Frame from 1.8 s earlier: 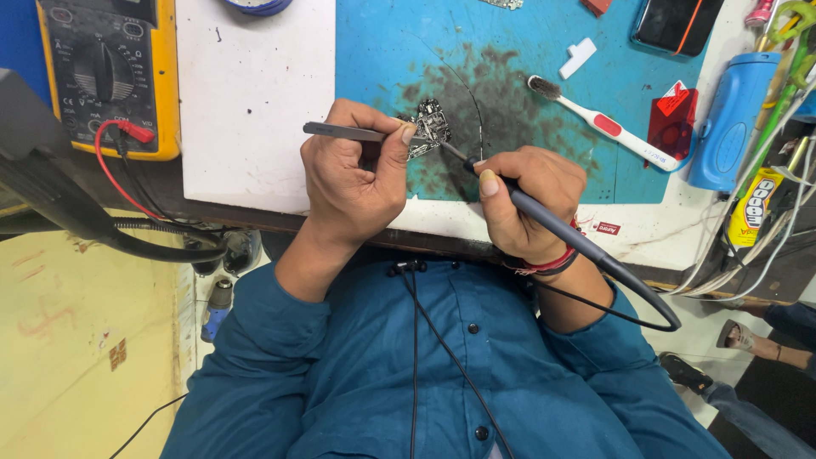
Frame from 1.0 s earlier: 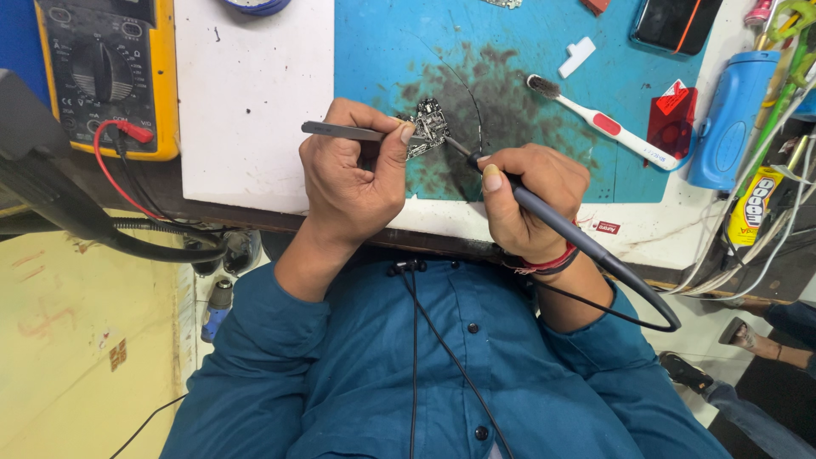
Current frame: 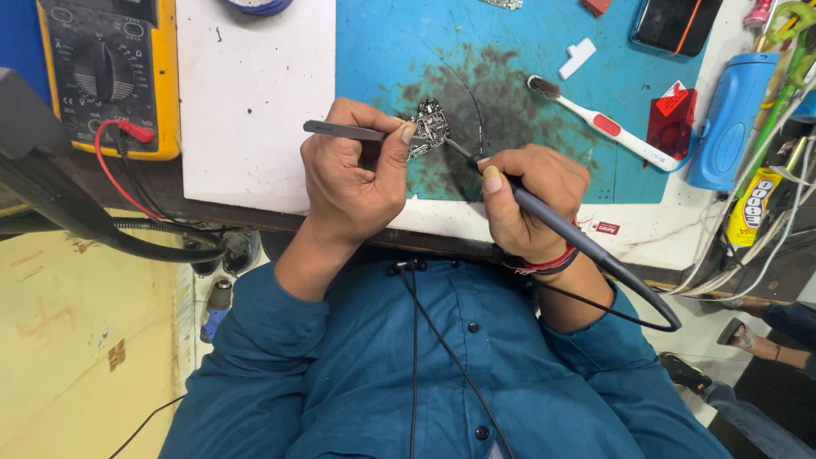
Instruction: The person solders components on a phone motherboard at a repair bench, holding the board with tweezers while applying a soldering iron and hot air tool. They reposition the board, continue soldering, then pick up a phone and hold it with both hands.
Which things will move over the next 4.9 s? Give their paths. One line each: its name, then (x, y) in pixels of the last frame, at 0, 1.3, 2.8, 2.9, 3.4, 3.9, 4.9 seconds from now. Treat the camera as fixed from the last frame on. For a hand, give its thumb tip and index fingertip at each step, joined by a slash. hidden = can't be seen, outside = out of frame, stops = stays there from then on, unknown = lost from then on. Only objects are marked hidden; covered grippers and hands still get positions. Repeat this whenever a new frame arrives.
metal tweezers: (365, 134) (363, 135) (334, 135) (344, 139) stops
gray soldering iron: (538, 209) (537, 209) (529, 184) (542, 200) (535, 209) (521, 206) (513, 206)
left hand: (409, 123)/(392, 131) (410, 123)/(390, 131) (383, 123)/(365, 115) (387, 131)/(371, 120) (389, 124)/(373, 119) stops
right hand: (490, 166)/(494, 169) (488, 167)/(492, 170) (490, 160)/(508, 137) (493, 168)/(500, 156) (485, 167)/(489, 166) (474, 175)/(483, 167) (462, 176)/(475, 166)

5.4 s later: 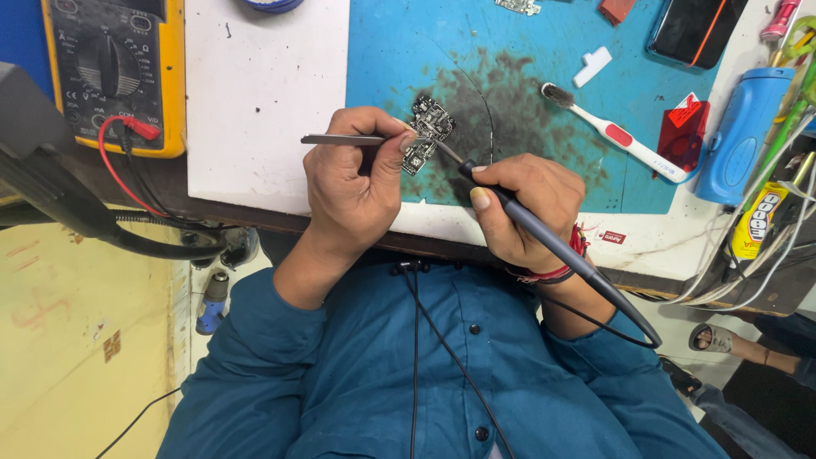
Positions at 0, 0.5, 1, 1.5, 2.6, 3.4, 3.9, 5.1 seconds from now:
metal tweezers: (365, 140) (360, 140) (360, 139) (361, 139) (335, 146) (329, 161) (344, 124) (340, 136)
gray soldering iron: (523, 217) (523, 217) (522, 218) (522, 217) (531, 193) (538, 211) (476, 165) (555, 209)
left hand: (408, 134)/(395, 128) (404, 131)/(388, 126) (404, 131)/(391, 126) (403, 131)/(390, 126) (382, 134)/(369, 129) (392, 148)/(384, 137) (402, 112)/(391, 104) (398, 131)/(389, 117)
right hand: (474, 185)/(485, 176) (473, 183)/(485, 174) (473, 184)/(484, 175) (474, 183)/(483, 176) (492, 164)/(518, 154) (493, 177)/(501, 162) (455, 166)/(459, 120) (512, 174)/(515, 161)

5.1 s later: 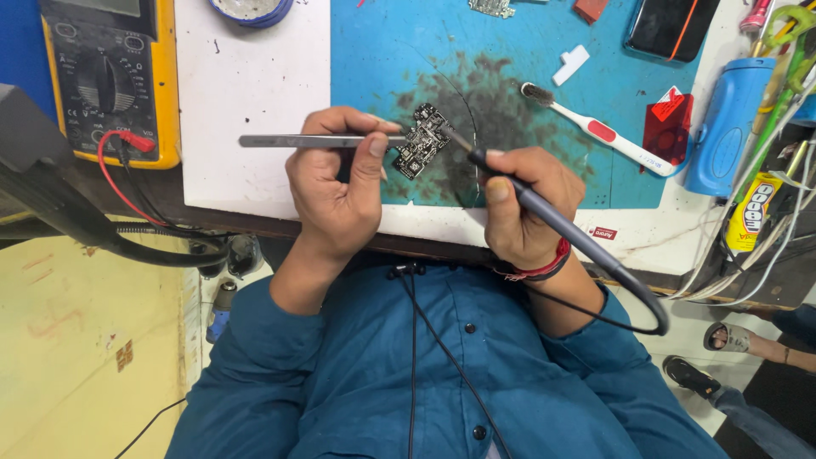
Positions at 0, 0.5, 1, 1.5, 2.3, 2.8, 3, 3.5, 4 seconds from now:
metal tweezers: (324, 142) (352, 136) stops
gray soldering iron: (537, 205) (527, 226) (521, 224) (520, 222) stops
left hand: (380, 135)/(372, 122) (400, 134)/(389, 126) stops
right hand: (492, 173)/(497, 159) (474, 187)/(481, 182) (467, 186)/(472, 182) stops

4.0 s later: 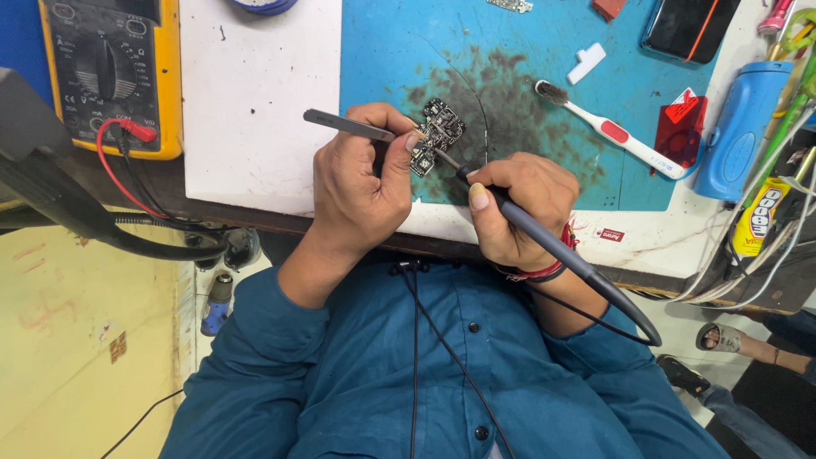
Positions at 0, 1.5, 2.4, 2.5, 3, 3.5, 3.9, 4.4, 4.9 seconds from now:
metal tweezers: (367, 130) (347, 126) (358, 124) stops
gray soldering iron: (525, 223) (508, 198) (513, 225) stops
left hand: (413, 129)/(403, 127) (398, 123)/(388, 115) stops
right hand: (475, 185)/(482, 180) (469, 158)/(497, 132) (459, 185)/(466, 179) stops

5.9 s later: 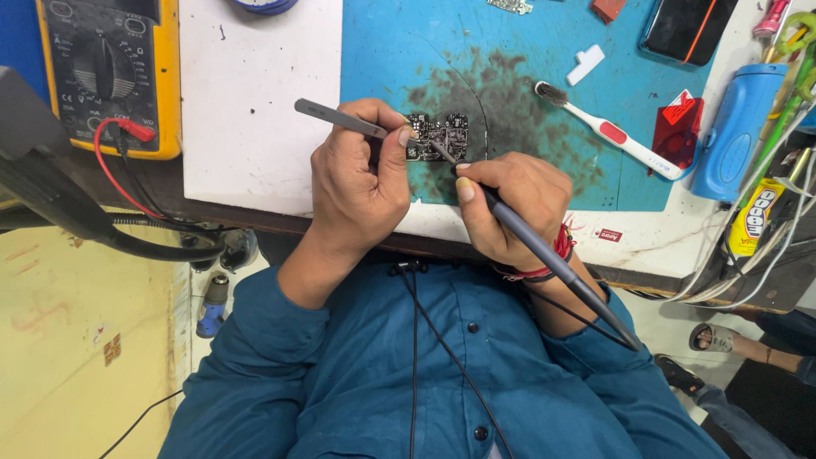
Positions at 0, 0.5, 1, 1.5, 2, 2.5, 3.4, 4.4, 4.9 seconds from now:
gray soldering iron: (513, 222) (512, 222) (512, 221) (513, 221) (514, 221) (510, 214) (495, 199) (527, 233) (521, 228)
right hand: (462, 175)/(469, 169) (463, 175)/(467, 169) (462, 175)/(468, 171) (464, 175)/(468, 171) (465, 175)/(468, 171) (472, 166)/(476, 155) (470, 160)/(474, 137) (481, 193)/(490, 191) (474, 187)/(483, 186)

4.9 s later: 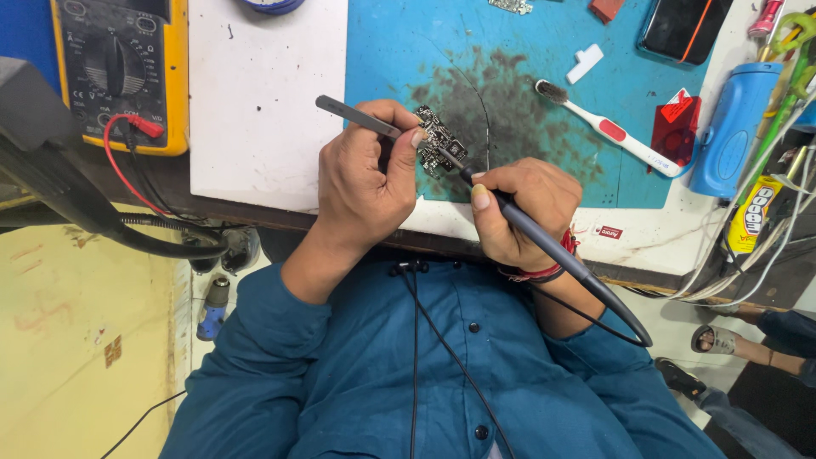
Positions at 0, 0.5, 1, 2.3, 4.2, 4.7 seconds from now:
metal tweezers: (372, 122) (374, 123) (374, 123) (368, 120) (352, 28) (430, 56)
gray soldering iron: (523, 223) (517, 221) (514, 223) (511, 224) (549, 205) (543, 202)
left hand: (416, 126)/(409, 121) (418, 126)/(410, 121) (418, 126)/(410, 121) (414, 125)/(407, 120) (384, 51)/(388, 49) (413, 72)/(397, 65)
right hand: (476, 183)/(485, 182) (473, 184)/(483, 183) (473, 185)/(481, 185) (471, 185)/(478, 182) (521, 169)/(533, 150) (508, 159)/(523, 139)

